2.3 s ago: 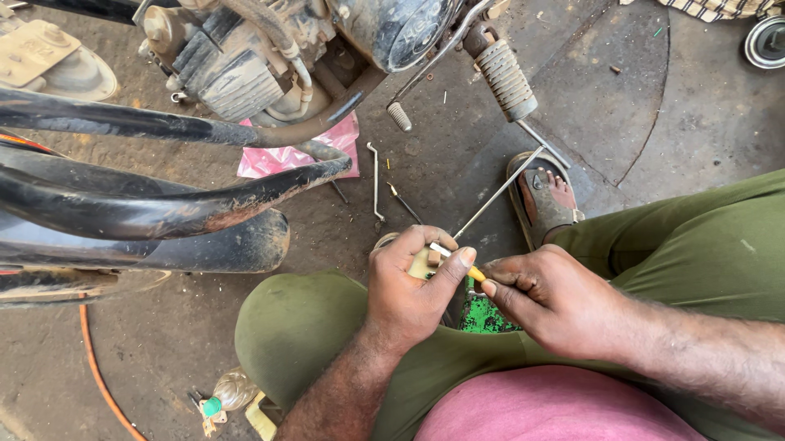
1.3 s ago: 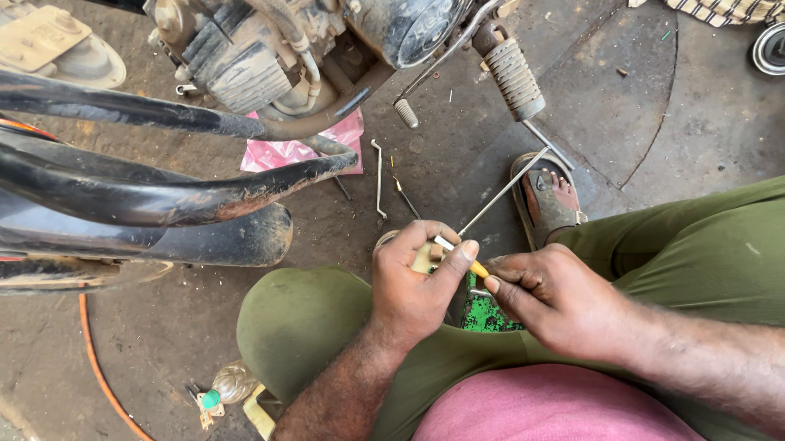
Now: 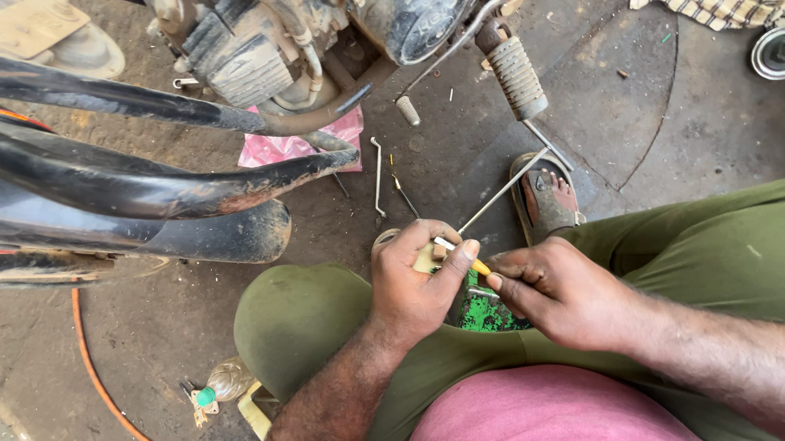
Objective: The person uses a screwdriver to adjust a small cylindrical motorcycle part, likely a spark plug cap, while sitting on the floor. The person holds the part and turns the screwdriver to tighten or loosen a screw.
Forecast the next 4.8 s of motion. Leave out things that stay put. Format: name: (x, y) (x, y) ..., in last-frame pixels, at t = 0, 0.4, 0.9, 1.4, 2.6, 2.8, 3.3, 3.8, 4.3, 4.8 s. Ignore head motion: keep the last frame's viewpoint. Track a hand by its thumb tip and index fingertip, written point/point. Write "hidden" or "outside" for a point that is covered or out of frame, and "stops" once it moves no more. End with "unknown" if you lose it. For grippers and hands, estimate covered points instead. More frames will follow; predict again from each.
right hand: (488, 285)/(500, 297) (486, 283)/(505, 298) (485, 283)/(502, 300) (489, 283)/(511, 304) (486, 285)/(485, 289) (489, 288)/(503, 299) stops

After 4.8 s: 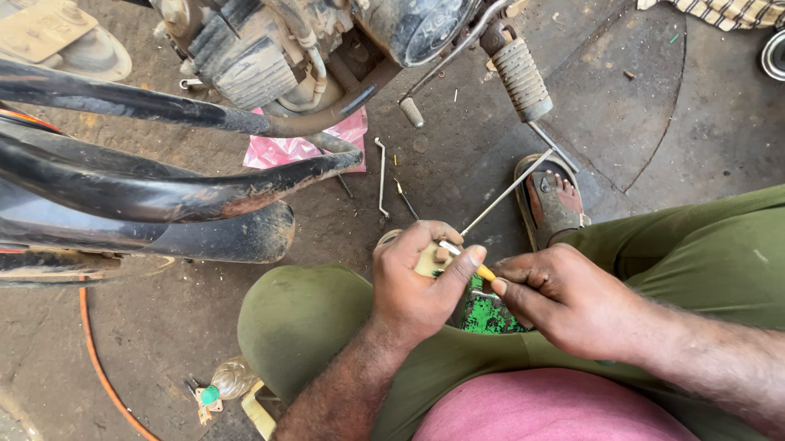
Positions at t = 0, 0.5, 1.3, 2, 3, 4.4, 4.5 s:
black cylindrical ignition coil with cable: (432, 258) (432, 261) (432, 259) (431, 261) (432, 261) (409, 249) (411, 258)
green-handled screwdriver with yellow shaft: (487, 273) (486, 275) (486, 275) (485, 277) (485, 275) (501, 253) (517, 227)
left hand: (477, 250)/(459, 245) (476, 252)/(459, 246) (476, 250)/(457, 244) (477, 254)/(457, 246) (477, 253)/(460, 246) (468, 257)/(443, 233) (465, 276)/(436, 236)
right hand: (494, 290)/(506, 306) (490, 291)/(507, 309) (490, 291)/(514, 315) (491, 294)/(508, 307) (493, 293)/(509, 307) (504, 268)/(515, 288) (518, 246)/(521, 268)

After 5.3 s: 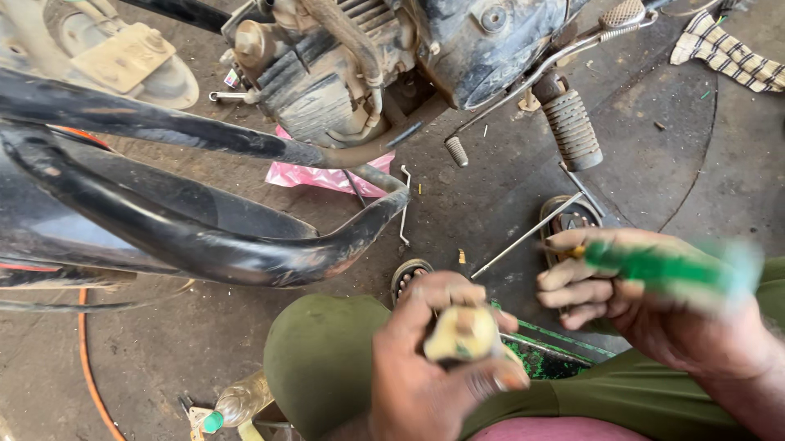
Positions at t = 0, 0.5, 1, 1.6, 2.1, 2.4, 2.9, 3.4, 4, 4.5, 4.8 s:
black cylindrical ignition coil with cable: (461, 333) (486, 278) (512, 302) (546, 249) (446, 246) (449, 258) (446, 270) (461, 269) (463, 265) stops
green-handled screwdriver with yellow shaft: (619, 257) (755, 305) (562, 273) (623, 240) (763, 262) (658, 324) (573, 390) (572, 385) (579, 378) (584, 387) (578, 380)
left hand: (517, 374)/(482, 299) (516, 312)/(494, 256) (539, 337)/(515, 245) (489, 271)/(515, 258) (415, 234)/(449, 222) (430, 238)/(441, 231) (422, 251)/(433, 212) (440, 253)/(454, 220) (441, 250)/(459, 221) stops
right hand: (612, 289)/(561, 248) (674, 325)/(650, 292) (546, 330)/(534, 279) (552, 284)/(579, 246) (723, 292)/(704, 263) (571, 322)/(586, 302) (505, 355)/(528, 356) (508, 347)/(536, 352) (514, 340)/(540, 348) stops

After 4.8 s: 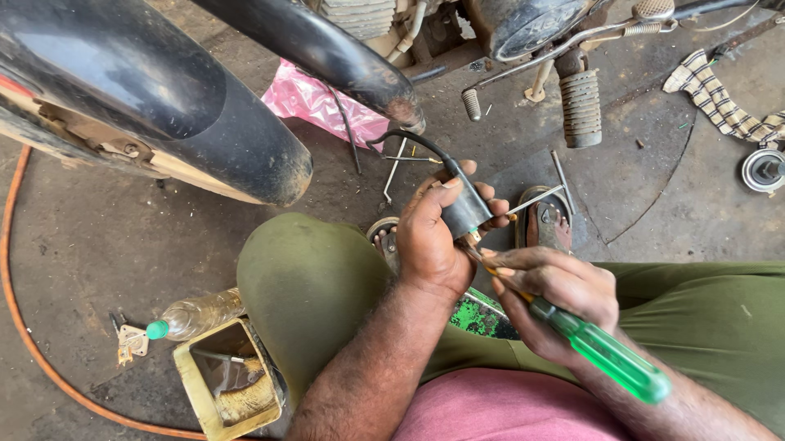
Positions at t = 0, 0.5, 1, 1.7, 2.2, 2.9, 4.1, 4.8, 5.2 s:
green-handled screwdriver with yellow shaft: (548, 311) (568, 316) (555, 316) stops

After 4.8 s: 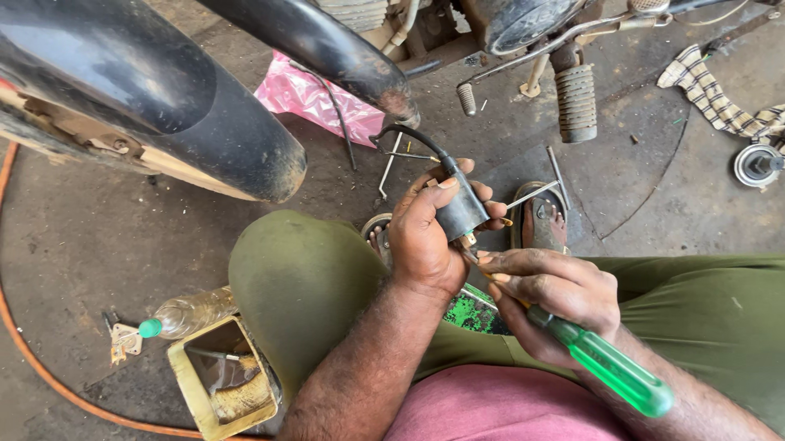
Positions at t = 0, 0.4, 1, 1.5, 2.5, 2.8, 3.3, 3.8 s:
black cylindrical ignition coil with cable: (460, 208) (458, 208) (456, 204) (458, 205) (487, 204) (473, 214) (453, 212) (446, 211)
green-handled screwdriver with yellow shaft: (546, 320) (547, 316) (551, 314) (556, 315) (669, 235) (676, 229) (646, 246) (545, 328)
left hand: (445, 186)/(465, 167) (440, 186)/(463, 167) (441, 182)/(464, 167) (443, 181)/(468, 168) (458, 195)/(479, 171) (465, 187)/(474, 165) (465, 190)/(449, 183) (454, 177)/(423, 167)
right hand: (488, 281)/(507, 284) (491, 279)/(509, 283) (495, 282)/(511, 282) (496, 280)/(517, 281) (597, 217)/(605, 225) (610, 211)/(614, 217) (575, 232)/(586, 231) (491, 284)/(517, 290)

